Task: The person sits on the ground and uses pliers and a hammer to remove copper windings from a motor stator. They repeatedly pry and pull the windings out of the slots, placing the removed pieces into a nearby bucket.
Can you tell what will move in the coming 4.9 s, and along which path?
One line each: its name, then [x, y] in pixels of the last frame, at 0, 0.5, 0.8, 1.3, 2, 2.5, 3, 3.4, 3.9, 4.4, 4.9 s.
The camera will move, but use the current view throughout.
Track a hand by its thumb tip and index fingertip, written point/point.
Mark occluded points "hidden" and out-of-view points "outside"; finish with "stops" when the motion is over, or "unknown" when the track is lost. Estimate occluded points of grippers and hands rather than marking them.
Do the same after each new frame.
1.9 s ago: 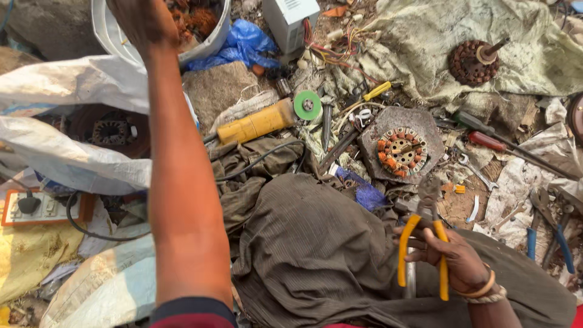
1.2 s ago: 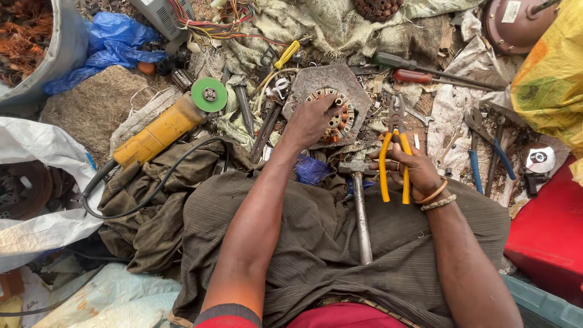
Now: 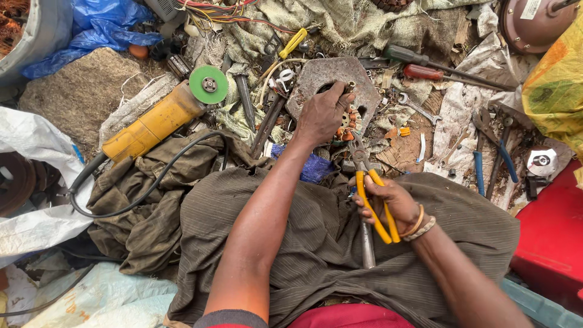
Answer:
yellow-handled pliers: [369, 180] [368, 171] [402, 175] [344, 206] [371, 177] [371, 177] [393, 168] [400, 228] [358, 224] [393, 139] [381, 147]
copper winding piece: [347, 136] [353, 123] [382, 130] hidden hidden hidden hidden hidden hidden hidden hidden
copper winding piece: hidden hidden hidden hidden [345, 134] [343, 137] [358, 130] [373, 176] outside hidden hidden
left hand: [353, 95]/[345, 94] [349, 97]/[344, 99] [350, 106]/[348, 99] [353, 125]/[327, 144] [364, 114]/[359, 102] [359, 110]/[360, 99] [354, 102]/[359, 98] [354, 117]/[342, 108] outside outside/[579, 314] [489, 246]/[493, 213]
right hand: [370, 179]/[354, 184] [358, 180]/[352, 175] [387, 187]/[388, 180] [348, 208]/[333, 207] [373, 173]/[360, 169] [362, 181]/[362, 170] [394, 183]/[399, 164] [381, 235]/[387, 209] [354, 233]/[340, 217] [393, 133]/[392, 123] [379, 142]/[374, 137]

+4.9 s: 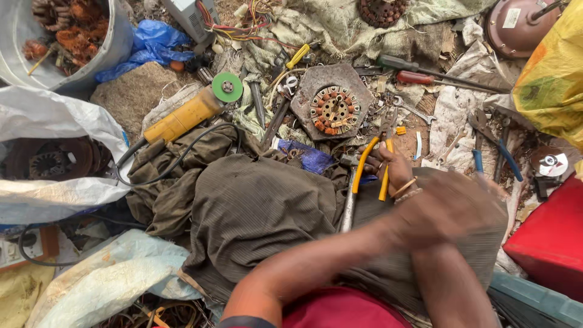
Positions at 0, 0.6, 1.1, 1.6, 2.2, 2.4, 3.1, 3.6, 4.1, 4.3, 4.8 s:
yellow-handled pliers: [382, 148] [362, 183] [362, 180] [348, 182] [379, 158] [381, 184] [336, 204] [372, 188] [354, 183] [356, 181] [363, 175]
copper winding piece: hidden [344, 136] [346, 138] [341, 140] [380, 105] [376, 137] hidden hidden hidden hidden hidden
left hand: [474, 223]/[476, 191] [354, 103]/[347, 103] [356, 103]/[349, 104] [350, 103]/[344, 104] [350, 105]/[345, 106] [340, 106]/[337, 98] unknown
right hand: [379, 143]/[375, 139] [359, 182]/[353, 179] [360, 174]/[352, 174] [351, 171]/[336, 180] [383, 162]/[361, 165] [373, 182]/[363, 185] [338, 201]/[321, 199] [368, 184]/[362, 181] [349, 179]/[344, 178] [352, 177]/[346, 177] [358, 167]/[354, 175]

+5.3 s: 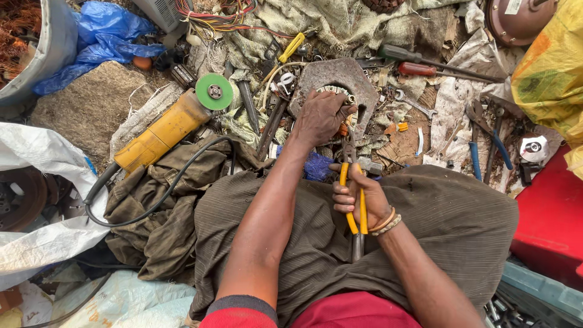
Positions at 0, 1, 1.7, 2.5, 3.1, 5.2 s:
yellow-handled pliers: [352, 178] [325, 242] [287, 247] [451, 143] [447, 137] [425, 141]
left hand: [356, 105]/[344, 104] [315, 176]/[291, 187] [142, 105]/[145, 139] [321, 150]/[323, 150] [312, 148]/[309, 156] outside/[17, 1]
right hand: [352, 168]/[333, 172] [316, 234]/[308, 223] [300, 245]/[274, 223] [446, 131]/[431, 121] [434, 130]/[418, 118] [425, 131]/[415, 128]

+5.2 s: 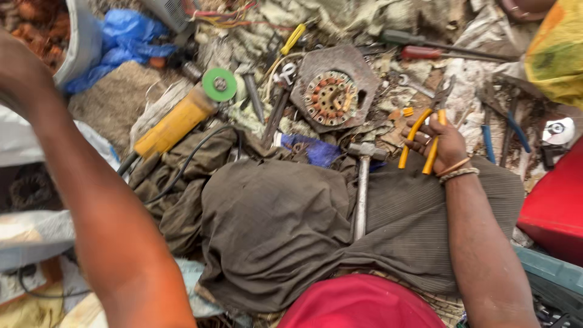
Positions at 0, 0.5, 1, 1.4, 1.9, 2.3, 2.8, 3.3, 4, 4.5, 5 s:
yellow-handled pliers: [430, 123] [457, 124] [456, 115] [447, 116] stops
small blue-handled screwdriver: hidden hidden hidden hidden [385, 140] [379, 133] [373, 133] [360, 136] [375, 110] [382, 133] [371, 136]
left hand: [45, 6]/[51, 12] [349, 103]/[338, 75] [346, 100]/[339, 91] [347, 86]/[344, 91] [351, 76]/[344, 81] [351, 76]/[347, 78] [349, 75]/[344, 89] [355, 78]/[346, 68] [355, 81]/[346, 83] [357, 74]/[348, 74] [358, 72]/[347, 69]
right hand: [435, 115]/[426, 113] [449, 117]/[450, 116] [423, 128]/[431, 122] [413, 131]/[414, 128] [377, 148]/[380, 128] [384, 140]/[379, 132] [377, 135]/[373, 128] [361, 139]/[362, 133] [373, 116]/[375, 115] [381, 141]/[381, 133] [376, 146]/[374, 137]

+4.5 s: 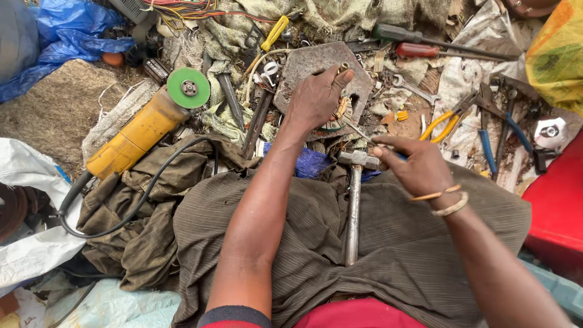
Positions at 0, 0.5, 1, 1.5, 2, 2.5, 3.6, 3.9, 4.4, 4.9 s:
round motor stator with shaft: [328, 103] [325, 104] [327, 104] [327, 105] [325, 106] [320, 94] [282, 72] [282, 74] [289, 78] [314, 86]
small blue-handled screwdriver: [376, 144] [365, 146] [355, 149] [356, 155] [361, 99] [408, 148] [411, 159] stops
left hand: [349, 75]/[338, 72] [350, 73]/[336, 66] [350, 74]/[337, 67] [348, 75]/[338, 67] [349, 88]/[337, 93] [315, 58]/[321, 77] [266, 43]/[280, 54] [269, 44]/[280, 52] [282, 44]/[282, 51] [331, 51]/[316, 49]
right hand: [375, 150]/[374, 140] [368, 155]/[366, 143] [353, 155]/[355, 142] [349, 152]/[352, 138] [358, 114]/[359, 110] [407, 149]/[411, 141] [336, 136]/[321, 121] [335, 137]/[324, 129] [345, 111]/[345, 108] unknown

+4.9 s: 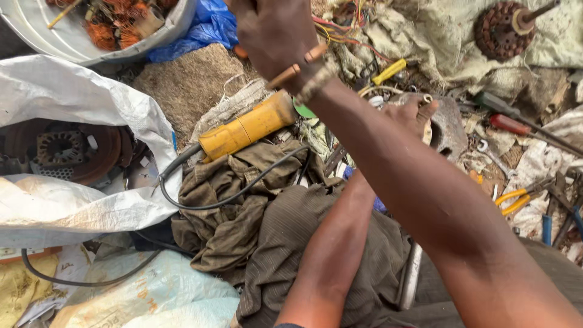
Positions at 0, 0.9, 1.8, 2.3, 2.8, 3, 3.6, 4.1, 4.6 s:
yellow-handled pliers: [521, 196] [521, 196] [510, 199] [523, 201] [522, 175] [517, 179] [472, 199] [497, 188] [518, 176]
round motor stator with shaft: [408, 129] [406, 149] [400, 149] [407, 151] [411, 150] [409, 149] [401, 153] [403, 149] [408, 148]
left hand: [444, 105]/[419, 97] [432, 148]/[417, 138] [397, 164]/[402, 162] [434, 141]/[412, 135] [443, 134]/[424, 127] [439, 134]/[419, 129] [404, 160]/[413, 152] [403, 154]/[414, 139] [413, 152]/[417, 136]

